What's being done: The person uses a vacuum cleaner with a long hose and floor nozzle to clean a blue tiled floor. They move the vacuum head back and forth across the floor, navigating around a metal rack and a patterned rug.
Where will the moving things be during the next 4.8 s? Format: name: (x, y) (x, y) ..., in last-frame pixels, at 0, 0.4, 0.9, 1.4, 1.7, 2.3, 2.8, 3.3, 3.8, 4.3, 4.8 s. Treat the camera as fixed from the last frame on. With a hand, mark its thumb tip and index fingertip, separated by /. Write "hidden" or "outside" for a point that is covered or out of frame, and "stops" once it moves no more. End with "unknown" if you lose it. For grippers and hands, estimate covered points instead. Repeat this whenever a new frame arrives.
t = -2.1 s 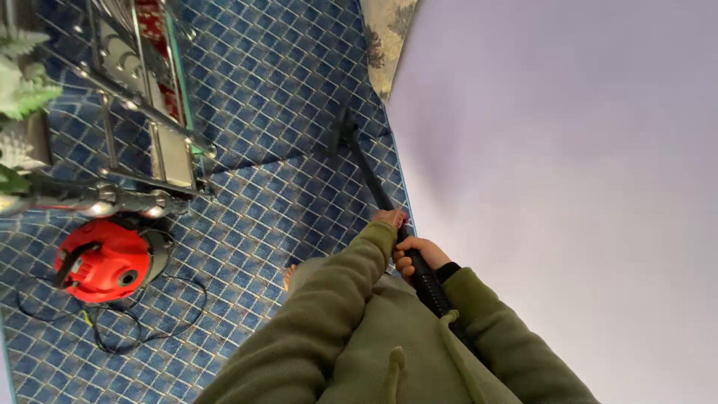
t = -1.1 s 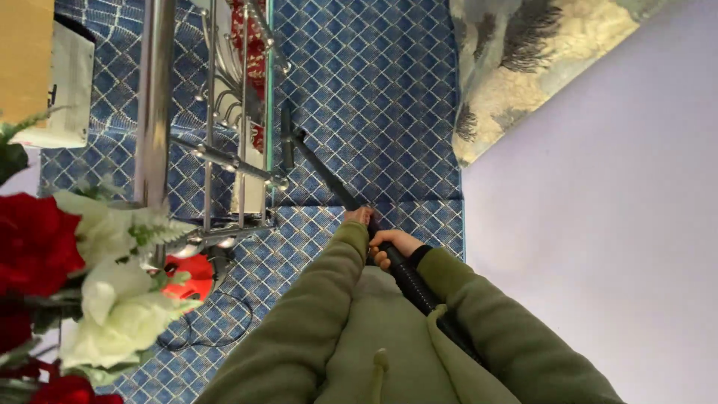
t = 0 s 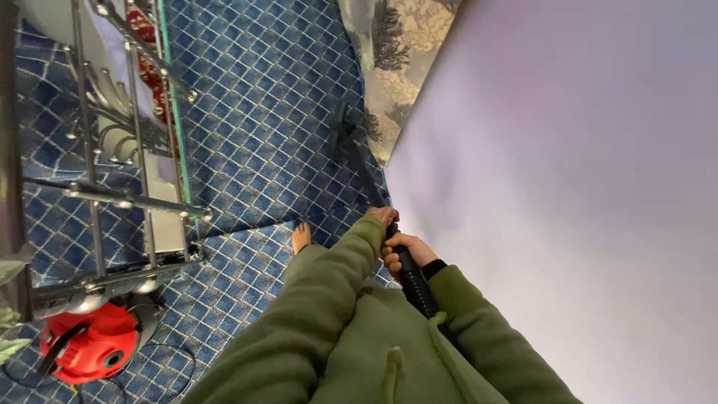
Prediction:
black vacuum wand with floor nozzle and hose: (369, 183) (289, 143) (256, 125) (328, 108) (365, 97) (256, 45) (220, 27) (290, 11) outside outside outside
left hand: (398, 216)/(401, 220) (333, 169)/(330, 173) (319, 159)/(319, 159) (379, 146)/(375, 156) (411, 149)/(404, 149) (298, 92)/(300, 103) (276, 74)/(282, 82) (350, 48)/(350, 67) (363, 42)/(366, 54) outside/(284, 8) outside
right hand: (386, 246)/(389, 248) (320, 186)/(324, 188) (296, 147)/(299, 148) (368, 138)/(370, 141) (379, 131)/(380, 135) (274, 58)/(275, 62) (248, 33)/(249, 37) (328, 11)/(329, 17) outside outside outside

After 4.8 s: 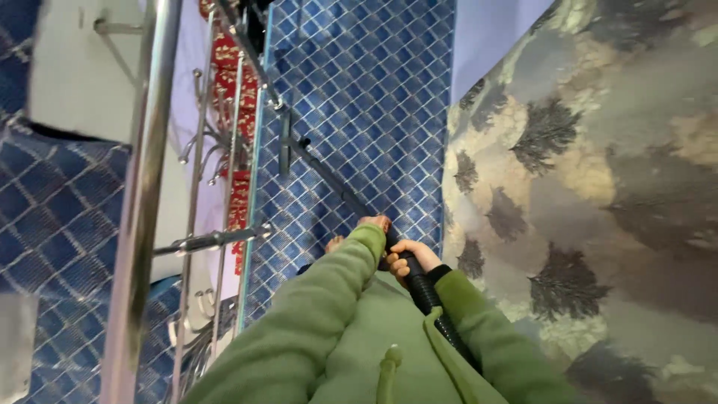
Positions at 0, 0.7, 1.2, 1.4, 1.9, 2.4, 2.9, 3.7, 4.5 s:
black vacuum wand with floor nozzle and hose: (342, 190) (455, 196) (427, 141) (382, 107) (333, 69) (424, 70) (483, 63) outside outside
left hand: (385, 222)/(387, 232) (456, 227)/(449, 225) (449, 192)/(449, 192) (411, 156)/(412, 161) (364, 117)/(369, 125) (449, 114)/(449, 122) (489, 118)/(491, 127) (389, 24)/(381, 34) (378, 26)/(375, 35)
right hand: (392, 251)/(393, 255) (492, 262)/(491, 268) (457, 200)/(459, 205) (417, 153)/(418, 158) (371, 104)/(372, 108) (466, 112)/(467, 116) (504, 109)/(503, 113) outside outside

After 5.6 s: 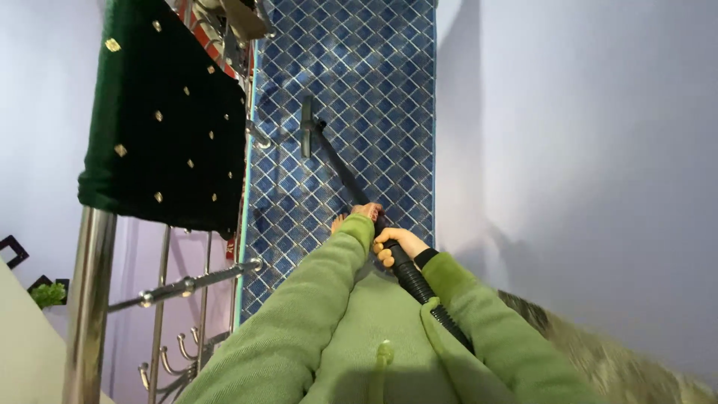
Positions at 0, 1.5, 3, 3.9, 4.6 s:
black vacuum wand with floor nozzle and hose: (348, 180) (426, 152) (445, 112) (350, 36) (382, 35)
left hand: (375, 212)/(365, 216) (451, 201)/(447, 203) (471, 170)/(462, 170) (378, 89)/(385, 92) (420, 104)/(417, 96)
right hand: (376, 242)/(376, 243) (439, 211)/(438, 215) (455, 152)/(453, 157) (372, 62)/(374, 67) (415, 58)/(413, 65)

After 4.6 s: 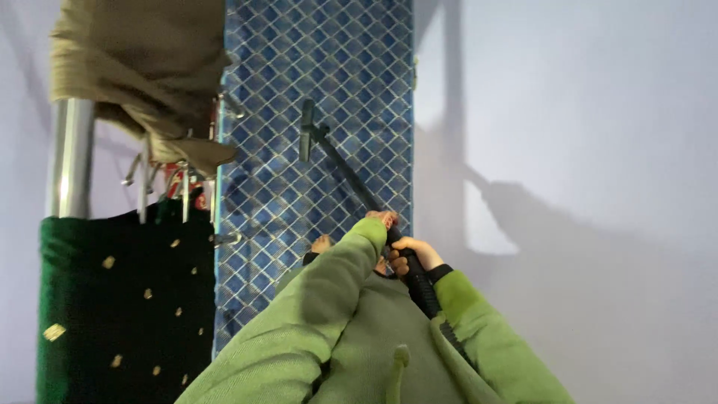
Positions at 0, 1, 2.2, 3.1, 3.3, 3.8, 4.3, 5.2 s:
black vacuum wand with floor nozzle and hose: (355, 182) (336, 121) (362, 101) (338, 102) (317, 104) (371, 114) (409, 124) (329, 82)
left hand: (394, 237)/(391, 225) (373, 157)/(368, 164) (387, 167)/(387, 170) (363, 162)/(364, 160) (344, 144)/(349, 149) (403, 163)/(394, 173) (421, 176)/(410, 180) (357, 140)/(360, 146)
right hand: (393, 249)/(391, 252) (365, 180)/(365, 182) (383, 147)/(382, 150) (361, 159)/(362, 162) (347, 147)/(347, 150) (391, 168)/(391, 171) (409, 183)/(409, 185) (360, 126)/(358, 130)

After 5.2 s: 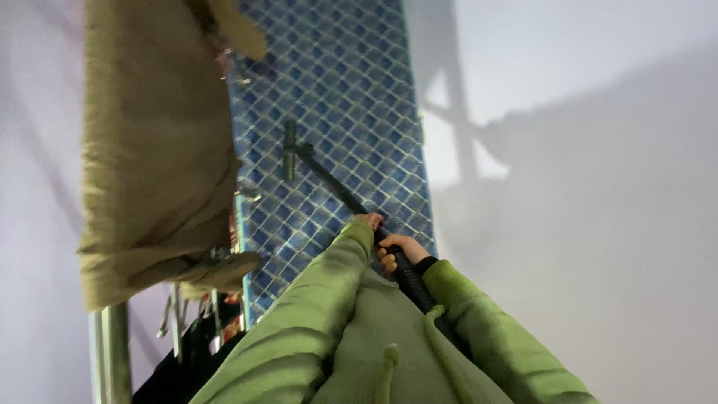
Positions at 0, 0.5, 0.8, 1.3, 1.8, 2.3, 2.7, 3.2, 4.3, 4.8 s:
black vacuum wand with floor nozzle and hose: (342, 192) (444, 212) (442, 218) (341, 199) (307, 194) (399, 176) (430, 175) (345, 174) (349, 192) (369, 189)
left hand: (376, 232)/(379, 236) (472, 258)/(463, 257) (463, 260)/(452, 263) (375, 229)/(382, 230) (355, 213)/(359, 219) (448, 213)/(447, 220) (471, 218)/(461, 218) (362, 226)/(365, 216) (396, 240)/(391, 237) (402, 233)/(404, 241)
right hand: (380, 250)/(379, 251) (461, 283)/(458, 282) (455, 296)/(452, 296) (376, 268)/(376, 267) (354, 241)/(354, 242) (456, 229)/(456, 234) (470, 234)/(467, 238) (376, 241)/(375, 244) (357, 264)/(356, 268) (397, 253)/(395, 256)

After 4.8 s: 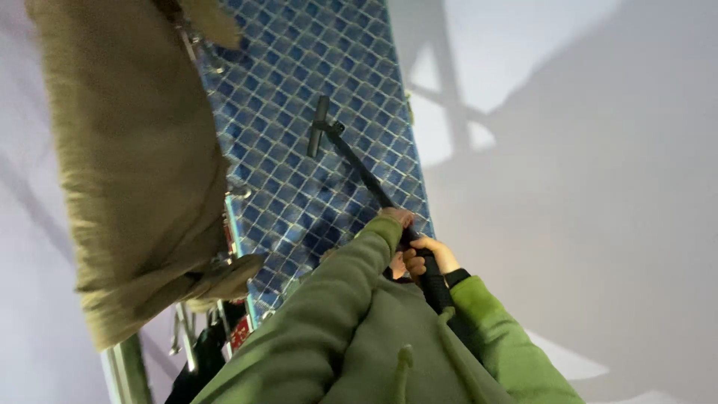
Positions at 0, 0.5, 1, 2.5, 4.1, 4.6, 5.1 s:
black vacuum wand with floor nozzle and hose: (371, 182) (431, 193) (418, 194) (311, 39) (325, 26) (319, 42) outside
left hand: (406, 221)/(408, 228) (465, 236)/(456, 233) (452, 226)/(444, 226) (356, 100)/(354, 111) (357, 88)/(348, 93) (348, 102)/(345, 104) (355, 49)/(358, 51)
right hand: (411, 249)/(407, 251) (467, 268)/(465, 270) (479, 265)/(480, 269) (396, 107)/(374, 125) (341, 80)/(349, 98) (334, 69)/(335, 86) outside

